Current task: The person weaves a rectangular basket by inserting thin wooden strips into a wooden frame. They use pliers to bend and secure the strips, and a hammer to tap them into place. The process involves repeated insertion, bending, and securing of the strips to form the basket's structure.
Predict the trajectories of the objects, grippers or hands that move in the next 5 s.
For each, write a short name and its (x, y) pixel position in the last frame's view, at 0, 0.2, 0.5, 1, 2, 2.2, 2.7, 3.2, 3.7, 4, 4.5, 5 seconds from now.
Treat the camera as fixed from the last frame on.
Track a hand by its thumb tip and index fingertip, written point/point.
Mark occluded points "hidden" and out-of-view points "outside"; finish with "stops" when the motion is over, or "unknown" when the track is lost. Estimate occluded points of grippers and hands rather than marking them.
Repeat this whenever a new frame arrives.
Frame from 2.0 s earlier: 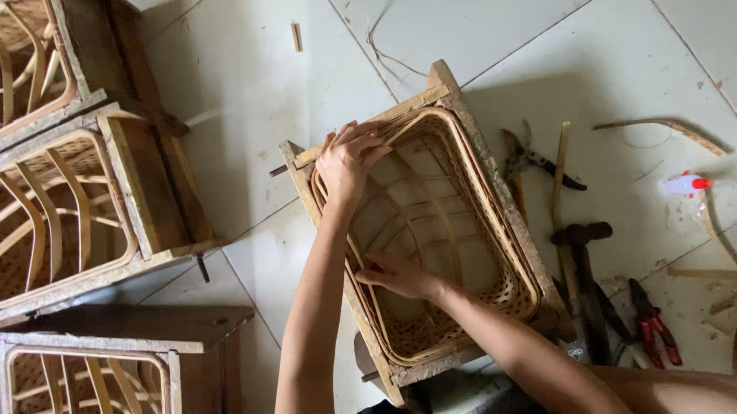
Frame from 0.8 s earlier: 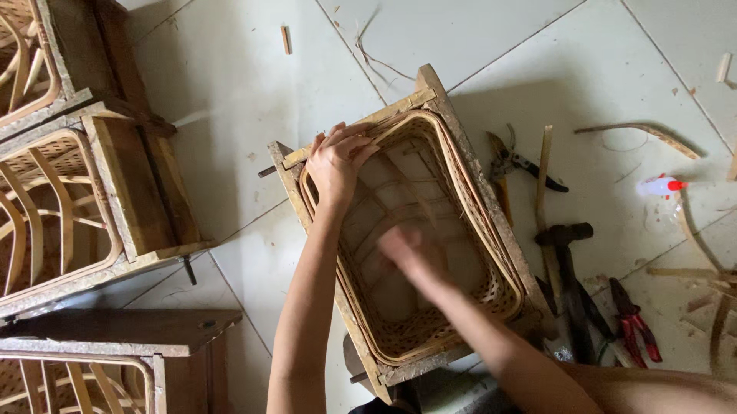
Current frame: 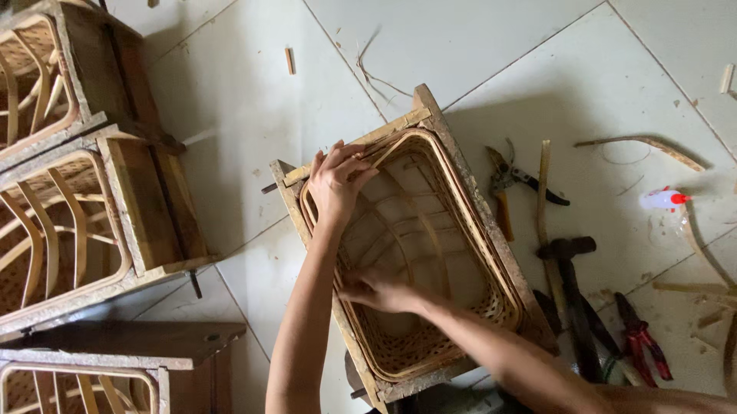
right hand: (342, 281)/(344, 283) (386, 177)/(378, 174) (390, 151)/(381, 152) (392, 147)/(382, 146) (395, 149)/(383, 146) (396, 149)/(384, 148) (357, 278)/(369, 277) (340, 280)/(338, 271) (345, 279)/(341, 277) (342, 282)/(344, 283) (481, 208)/(456, 196) (466, 216)/(448, 198)

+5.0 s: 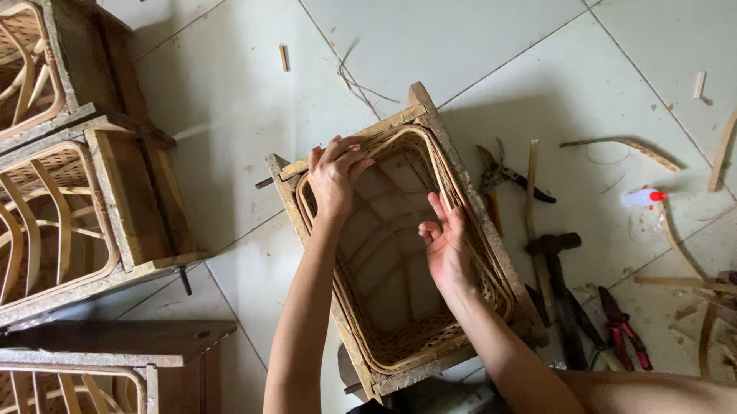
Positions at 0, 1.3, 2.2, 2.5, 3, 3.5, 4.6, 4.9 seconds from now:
thin bamboo strip: (530, 225) (530, 225) (530, 225) (530, 225) (530, 225) (530, 225) (569, 181) (464, 231)
left hand: (371, 162)/(363, 154) (371, 157)/(361, 141) (367, 152)/(360, 142) (365, 152)/(359, 144) (368, 147)/(358, 140) (366, 153)/(359, 143) stops
right hand: (459, 211)/(441, 195) (342, 284)/(339, 276) (342, 287)/(351, 292) (354, 268)/(372, 269) (370, 137)/(358, 132) (374, 144)/(363, 134) (508, 61)/(507, 78) (420, 131)/(410, 138)

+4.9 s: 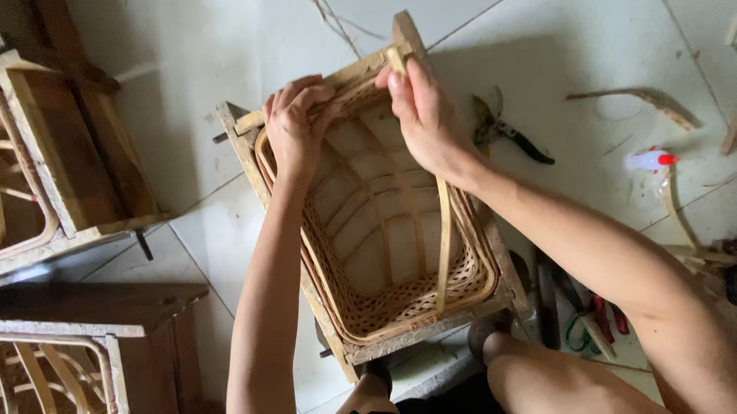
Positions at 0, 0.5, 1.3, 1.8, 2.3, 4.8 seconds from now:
woven basket in wooden frame: (374, 207) (374, 205) (375, 204) (373, 244) (362, 207) (372, 225)
thin bamboo strip: (443, 198) (435, 196) (424, 195) (436, 247) (443, 222) (443, 222)
left hand: (336, 103)/(328, 93) (336, 104)/(328, 93) (333, 101)/(326, 89) (313, 164)/(312, 126) (309, 173)/(290, 130) (313, 165)/(301, 144)
right hand: (395, 75)/(384, 83) (375, 97)/(376, 110) (364, 137)/(361, 129) (378, 164)/(364, 140) outside outside

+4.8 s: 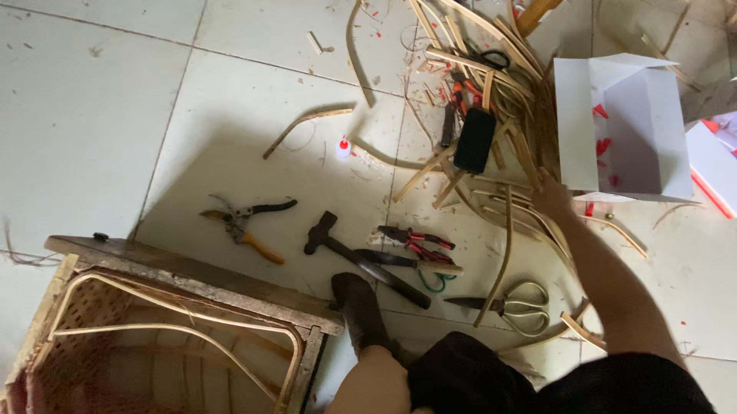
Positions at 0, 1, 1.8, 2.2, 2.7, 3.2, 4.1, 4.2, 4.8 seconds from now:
woven basket in wooden frame: (173, 351) (175, 337) (159, 333) (161, 330) (158, 330) (144, 341) (144, 341) (144, 341) (170, 354)
thin bamboo strip: (525, 159) (82, 335) (188, 308) (188, 307) (189, 309) (165, 324) stops
left hand: (69, 364)/(43, 359) (39, 335)/(31, 331) (31, 331)/(22, 325) (30, 331)/(27, 325) (30, 333)/(25, 325) (66, 346)/(50, 332) outside outside/(197, 409) (60, 358)/(55, 345)
right hand: (526, 180)/(536, 153) outside (103, 294)/(110, 290) (104, 306)/(107, 298) (108, 312)/(104, 301) (202, 226)/(188, 225) (321, 211)/(316, 195) (327, 215)/(319, 199) (388, 255)/(385, 239)

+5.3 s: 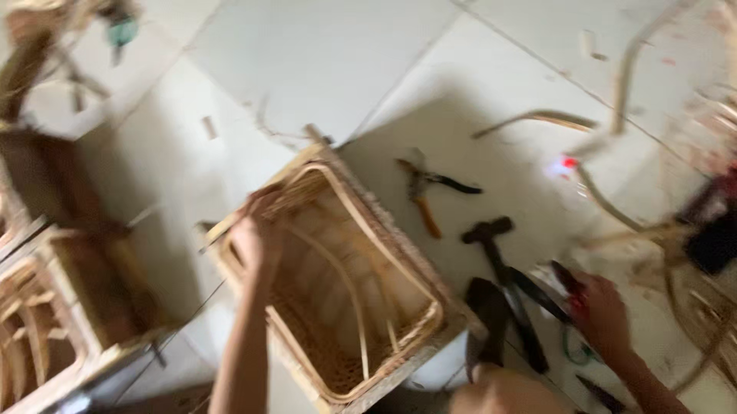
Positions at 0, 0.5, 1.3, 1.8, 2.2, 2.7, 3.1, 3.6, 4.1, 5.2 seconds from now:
woven basket in wooden frame: (336, 278) (340, 267) (341, 262) (340, 260) (337, 260) (336, 260) (344, 261) (343, 260) (344, 263) (333, 253)
red-handled pliers: (573, 293) (535, 241) (321, 223) (314, 211) (305, 212) (302, 214) (318, 203) (316, 196) (318, 196) (211, 230)
left hand: (274, 205)/(269, 195) (275, 190)/(273, 187) (271, 209)/(272, 184) (262, 201)/(262, 193) (259, 199)/(259, 192) (257, 202)/(258, 196) (278, 187)/(280, 175) (280, 188)/(279, 177) (283, 194)/(280, 178) (284, 297)/(251, 271)
right hand: (569, 302)/(580, 274) (529, 255)/(510, 240) (334, 233)/(345, 235) (326, 214)/(337, 219) (313, 213)/(326, 217) (313, 220)/(327, 223) (333, 209)/(342, 218) (327, 201)/(337, 207) (323, 200)/(337, 208) (271, 236)/(236, 199)

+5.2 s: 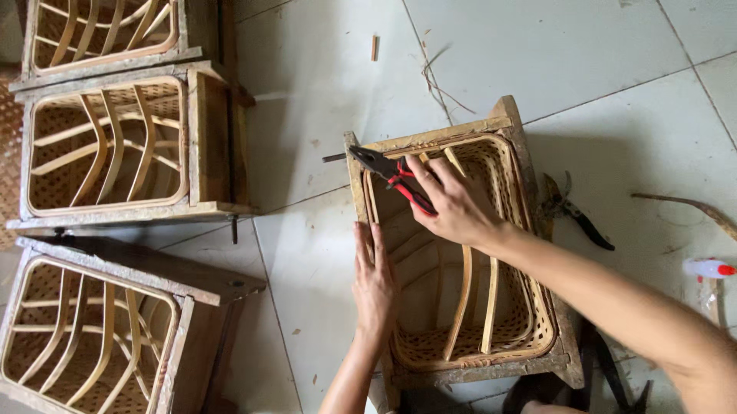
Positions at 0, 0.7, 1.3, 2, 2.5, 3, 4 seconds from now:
woven basket in wooden frame: (458, 251) (459, 250) (460, 250) (415, 229) (402, 227) (437, 258) (434, 261)
red-handled pliers: (394, 175) (394, 184) (419, 205) (596, 168) (557, 168) (606, 284) (543, 199)
left hand: (383, 263)/(372, 224) (384, 261)/(373, 225) (396, 283)/(380, 249) (339, 246)/(344, 214) (318, 201)/(347, 177) (420, 183)/(431, 193) (422, 193)/(433, 204)
right hand: (409, 202)/(409, 153) (407, 210)/(400, 167) (425, 234)/(429, 189) (576, 192)/(591, 175) (546, 182)/(564, 169) (596, 298)/(618, 285) (543, 223)/(561, 181)

